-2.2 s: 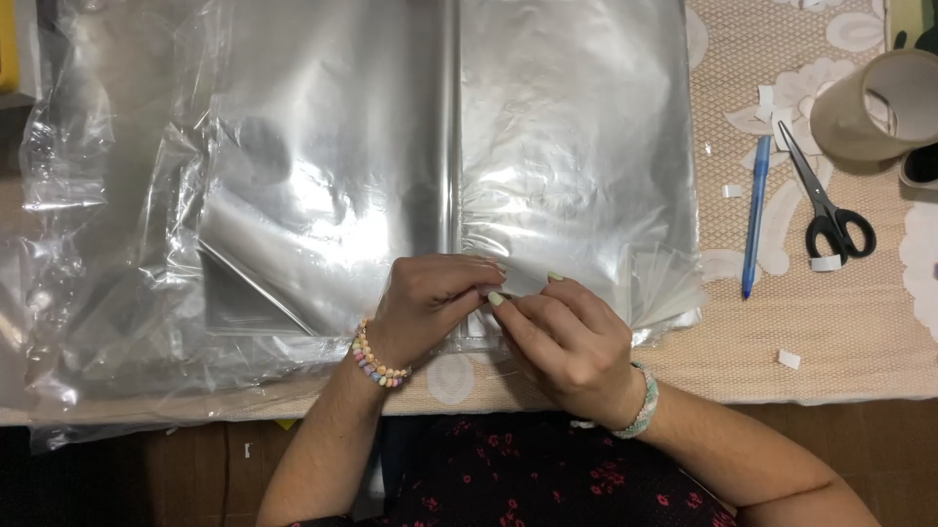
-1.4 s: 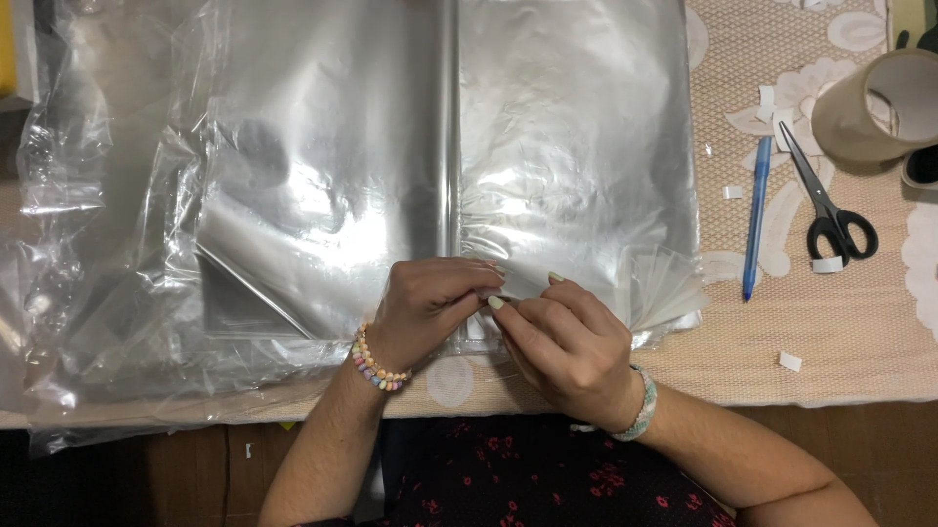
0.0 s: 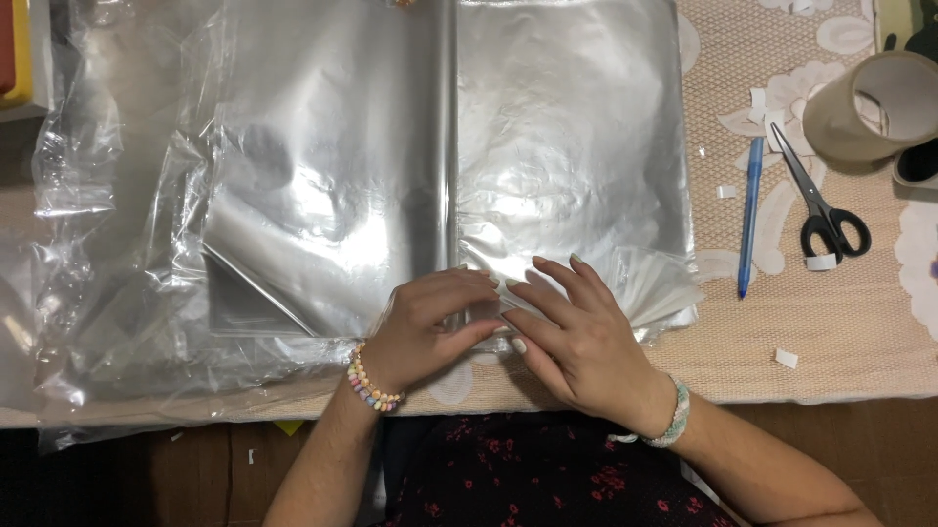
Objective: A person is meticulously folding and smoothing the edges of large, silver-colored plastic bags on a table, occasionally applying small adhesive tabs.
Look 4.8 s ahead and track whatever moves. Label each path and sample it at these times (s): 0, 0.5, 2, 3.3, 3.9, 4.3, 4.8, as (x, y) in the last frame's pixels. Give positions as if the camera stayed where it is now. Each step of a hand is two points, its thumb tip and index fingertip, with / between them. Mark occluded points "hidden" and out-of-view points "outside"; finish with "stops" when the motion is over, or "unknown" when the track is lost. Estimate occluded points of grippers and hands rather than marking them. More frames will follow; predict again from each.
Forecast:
left hand: (504, 327)/(505, 299) (499, 323)/(502, 304) (605, 316)/(596, 292) (564, 255)/(565, 253) (560, 265)/(566, 263) (603, 308)/(618, 287) (612, 294)/(611, 282)
right hand: (514, 339)/(502, 315) (533, 329)/(523, 316) (626, 294)/(661, 206) (642, 297)/(627, 247) (650, 282)/(646, 249) (649, 270)/(653, 243) (648, 265)/(642, 255)

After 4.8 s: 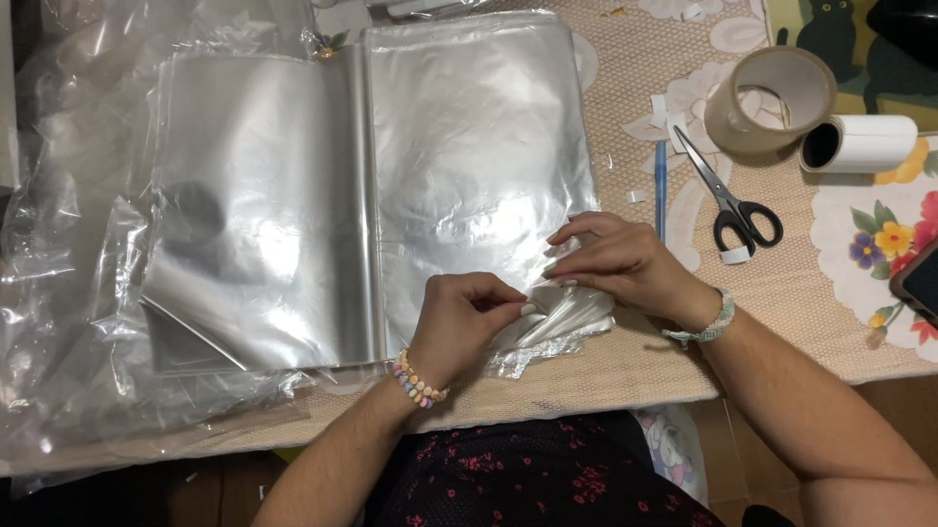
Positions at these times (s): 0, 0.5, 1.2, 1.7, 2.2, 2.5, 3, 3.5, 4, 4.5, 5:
silvery plastic bag: (481, 187) (429, 190) (255, 215) (255, 215) (255, 215) hidden hidden hidden hidden hidden hidden
silvery plastic bag: hidden hidden (481, 189) (483, 189) (459, 193) (256, 215) (254, 213) (254, 213) hidden hidden hidden
silvery plastic bag: hidden hidden hidden hidden hidden (477, 192) (477, 192) (480, 190) (284, 209) (256, 211) (256, 211)
left hand: (529, 308)/(528, 296) (348, 280)/(330, 281) (370, 327)/(355, 283) (523, 305)/(530, 256) (457, 298)/(441, 254) (234, 330)/(180, 296) (477, 338)/(461, 295) (517, 318)/(511, 275) (269, 285)/(255, 293) (361, 311)/(359, 277) (420, 325)/(387, 293)
right hand: (559, 277)/(551, 268) (563, 317)/(552, 201) (568, 313)/(558, 245) (571, 306)/(571, 276) (571, 313)/(569, 197) (568, 310)/(544, 231) (568, 307)/(566, 282) (568, 309)/(570, 276) (571, 315)/(554, 212) (570, 313)/(570, 283) (573, 316)/(580, 295)

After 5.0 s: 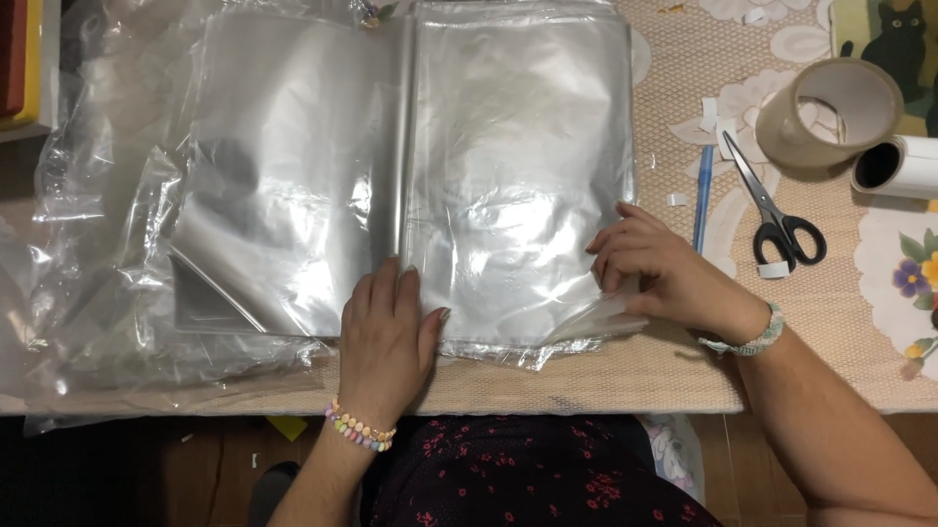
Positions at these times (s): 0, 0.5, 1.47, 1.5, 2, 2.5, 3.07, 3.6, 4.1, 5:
silvery plastic bag: (519, 176) (519, 176) (521, 178) (519, 179) (305, 176) (292, 177) stops
left hand: (443, 309)/(412, 273) (471, 351)/(407, 274) (551, 304)/(565, 292) (550, 302)/(561, 292) (269, 253)/(239, 245) (179, 306)/(163, 293) (439, 268)/(405, 278) (444, 352)/(443, 262) (496, 317)/(499, 307) (540, 318)/(552, 311)
right hand: (598, 316)/(608, 295) (601, 305)/(616, 289) (599, 300)/(579, 279) (598, 300)/(578, 277) (601, 311)/(589, 214) (599, 312)/(584, 257) (597, 308)/(607, 296) (594, 305)/(598, 277) (604, 295)/(601, 287) (597, 304)/(602, 298)

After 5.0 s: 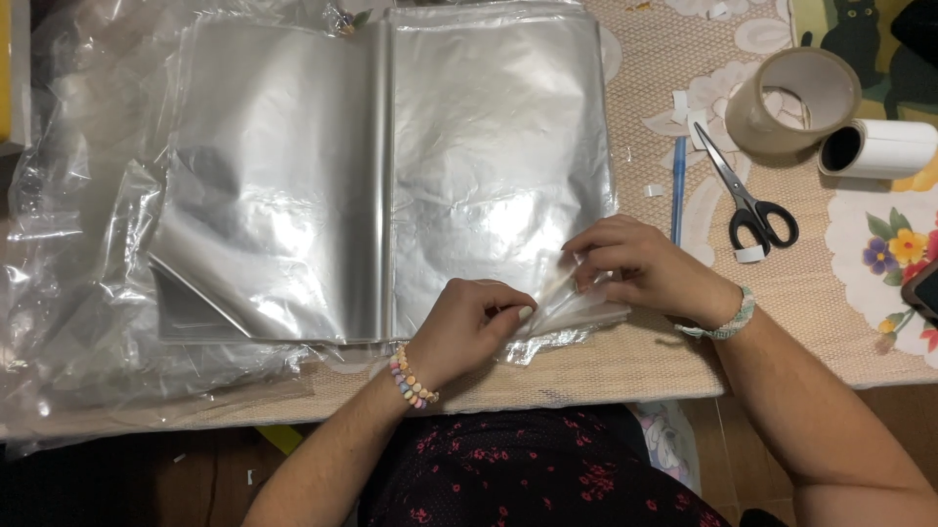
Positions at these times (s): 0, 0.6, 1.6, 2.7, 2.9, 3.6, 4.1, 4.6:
silvery plastic bag: (498, 179) (499, 177) (272, 182) (272, 182) (272, 182) (272, 182) hidden hidden
silvery plastic bag: hidden hidden (500, 178) (502, 177) (498, 176) (463, 182) (277, 183) (275, 186)
left hand: (524, 311)/(536, 304) (534, 290)/(529, 261) (384, 285)/(358, 245) (542, 289)/(534, 232) (537, 292)/(529, 249) (411, 248)/(409, 235) (160, 313)/(140, 288) (507, 295)/(509, 257)

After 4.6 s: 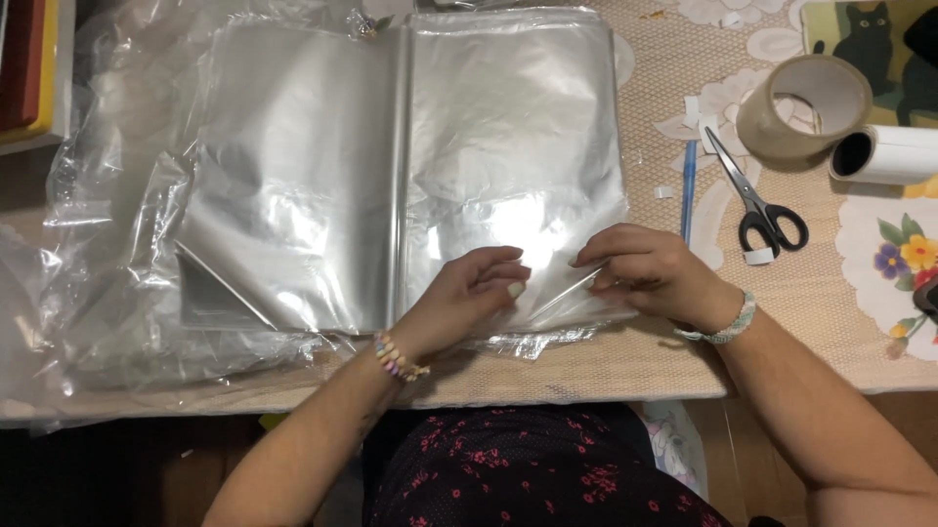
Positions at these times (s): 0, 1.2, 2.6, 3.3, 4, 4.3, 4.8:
silvery plastic bag: (510, 179) (512, 178) (296, 180) stops
left hand: (517, 289)/(519, 254) (542, 284)/(531, 264) (174, 256)/(170, 248) (446, 251)/(410, 270) (384, 292)/(394, 239) (403, 313)/(420, 278) (488, 309)/(489, 302)

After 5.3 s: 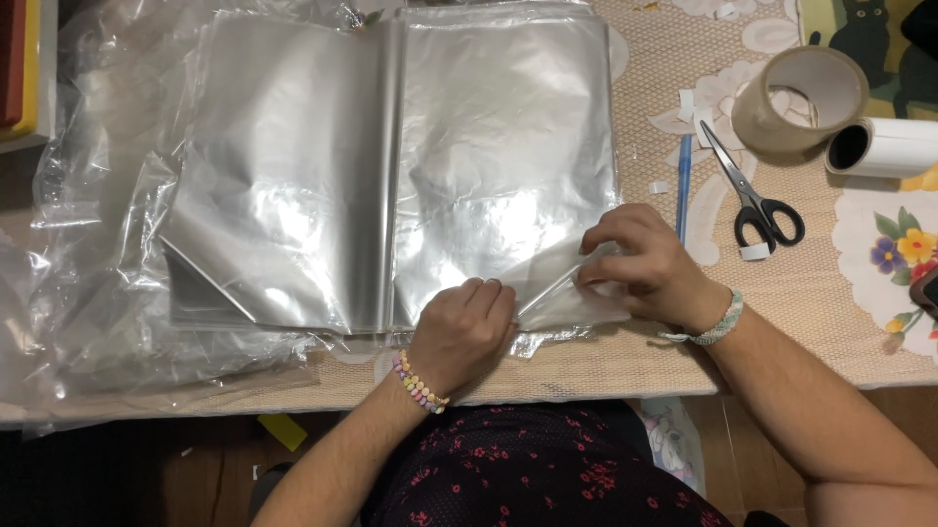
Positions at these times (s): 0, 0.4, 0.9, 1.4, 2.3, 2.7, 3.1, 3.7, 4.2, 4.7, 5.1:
silvery plastic bag: (507, 176) (505, 174) (504, 175) (504, 175) (504, 177) (496, 177) (283, 179) (284, 176) (284, 176) (284, 176) hidden
silvery plastic bag: hidden hidden hidden hidden hidden hidden (505, 177) (505, 177) (506, 177) (485, 177) (296, 175)
left hand: (510, 308)/(505, 301) (524, 307)/(515, 283) (509, 303)/(533, 264) (533, 334)/(528, 291) (537, 287)/(545, 265) (515, 279)/(508, 254) (231, 293)/(195, 255) (376, 269)/(360, 223) (535, 275)/(528, 229) (464, 257)/(448, 223) (198, 305)/(168, 261)
right hand: (572, 288)/(581, 278) (583, 270)/(584, 260) (582, 259)/(577, 251) (575, 268)/(575, 262) (581, 282)/(576, 277) (575, 286)/(577, 278) (586, 286)/(575, 279) (581, 288)/(579, 281) (579, 283)/(580, 279) (579, 279)/(579, 279) (588, 282)/(576, 278)

